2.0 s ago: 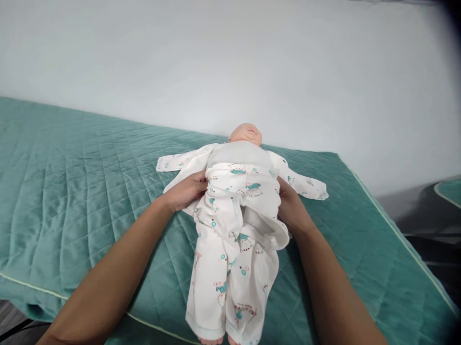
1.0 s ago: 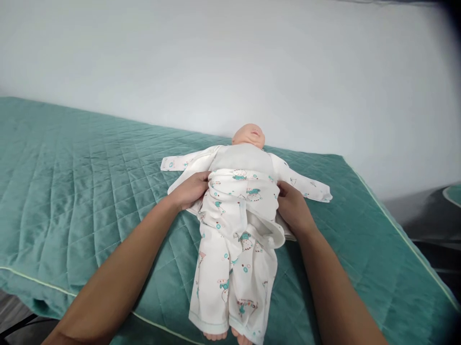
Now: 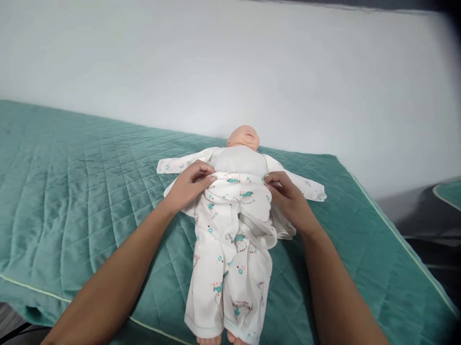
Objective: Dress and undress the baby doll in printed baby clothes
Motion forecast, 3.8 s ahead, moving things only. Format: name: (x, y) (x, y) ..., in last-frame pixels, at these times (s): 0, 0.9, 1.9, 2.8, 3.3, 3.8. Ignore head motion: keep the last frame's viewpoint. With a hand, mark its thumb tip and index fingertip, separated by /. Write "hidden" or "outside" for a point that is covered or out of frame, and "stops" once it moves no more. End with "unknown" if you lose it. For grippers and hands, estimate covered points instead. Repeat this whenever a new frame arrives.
white printed baby pants: (231, 249) (231, 236) (232, 231) (231, 227) stops
left hand: (216, 177)/(215, 175) (224, 160)/(217, 165) (222, 151)/(215, 162) (220, 148)/(218, 154) (223, 156)/(232, 152) (214, 177)/(222, 171)
right hand: (265, 186)/(264, 183) (258, 168)/(265, 177) (254, 156)/(254, 169) (258, 154)/(260, 164) (259, 158)/(250, 155) (266, 185)/(263, 179)

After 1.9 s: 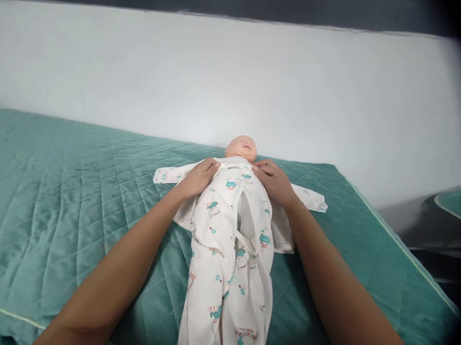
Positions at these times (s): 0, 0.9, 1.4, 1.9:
white printed baby pants: (230, 245) (229, 240) (228, 237) (228, 236)
left hand: (220, 161)/(213, 172) (218, 157)/(216, 164) (221, 166)/(230, 161) (212, 188)/(220, 181)
right hand: (252, 166)/(253, 179) (256, 163)/(259, 174) (257, 168)/(248, 165) (265, 196)/(262, 189)

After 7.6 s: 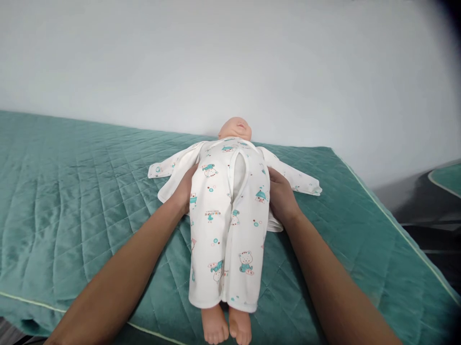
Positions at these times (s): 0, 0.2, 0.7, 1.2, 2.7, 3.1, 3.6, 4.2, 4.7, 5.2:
white printed baby pants: (229, 216) (229, 213) (227, 219) (225, 232) (220, 252) (221, 249) (224, 246) (223, 251) (224, 247) (222, 237)
left hand: (210, 166)/(215, 169) (210, 171)/(214, 168) (187, 232)/(192, 228) (193, 296)/(202, 291) (175, 336)/(180, 328) outside (228, 319)/(235, 301) (223, 338)/(235, 336) (205, 337)/(206, 311) (193, 340)/(196, 328)
right hand: (256, 176)/(252, 164) (261, 175)/(255, 165) (251, 242)/(251, 217) (224, 324)/(213, 296) outside (260, 328)/(257, 305) (254, 333)/(254, 340) outside outside/(266, 339) (210, 320)/(208, 312)

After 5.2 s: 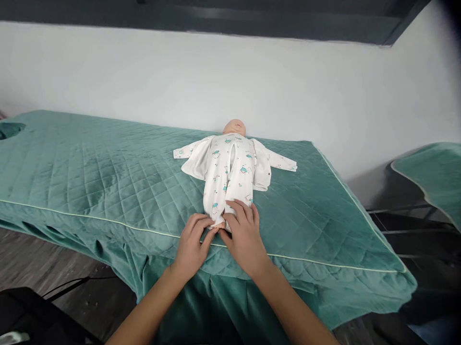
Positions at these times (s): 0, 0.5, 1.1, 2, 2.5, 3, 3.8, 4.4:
left hand: (215, 229)/(216, 223) (216, 226)/(215, 221) (202, 191)/(206, 183) (225, 180)/(227, 178) (216, 180)/(217, 181) (198, 175)/(197, 170) (184, 151)/(179, 157) (222, 133)/(221, 137)
right hand: (223, 225)/(222, 221) (227, 225)/(224, 228) (257, 195)/(251, 185) (251, 185)/(246, 185) (255, 190)/(252, 191) (274, 183)/(278, 178) (265, 164)/(268, 162) (244, 132)/(247, 139)

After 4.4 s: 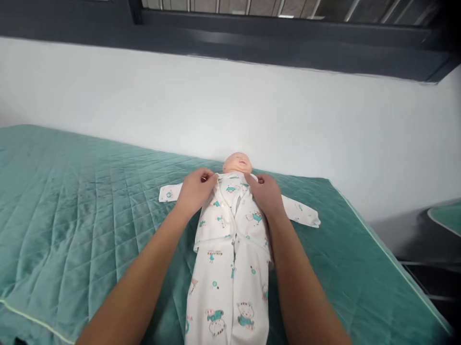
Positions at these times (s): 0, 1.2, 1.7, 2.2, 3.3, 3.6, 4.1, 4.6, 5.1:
left hand: (219, 177)/(218, 182) (238, 176)/(239, 176) (238, 172)/(238, 172) (239, 174)/(238, 174) (236, 179)/(243, 178) (235, 177)/(243, 179) (231, 177)/(241, 175) (228, 184)/(232, 184) (234, 194)/(231, 195)
right hand: (249, 176)/(252, 182) (249, 178)/(245, 175) (250, 176)/(245, 173) (241, 179)/(239, 177) (245, 180)/(243, 183) (244, 181)/(241, 184) (243, 183)/(237, 179) (245, 191)/(240, 183) (240, 199)/(246, 200)

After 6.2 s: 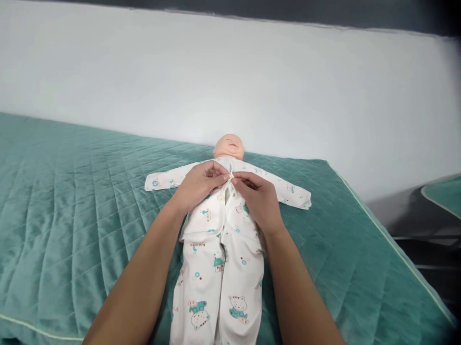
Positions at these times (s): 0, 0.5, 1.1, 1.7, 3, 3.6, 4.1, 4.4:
left hand: (231, 176)/(228, 177) (235, 179)/(228, 179) (227, 179)/(225, 175) (222, 183)/(224, 175) (225, 202)/(222, 204) (228, 202)/(225, 204) (228, 202)/(226, 197) (230, 204)/(227, 199)
right hand: (233, 179)/(231, 176) (226, 187)/(228, 175) (229, 182)/(228, 176) (230, 184)/(231, 179) (232, 198)/(239, 206) (224, 211)/(228, 201) (219, 215)/(228, 203) (220, 214)/(228, 204)

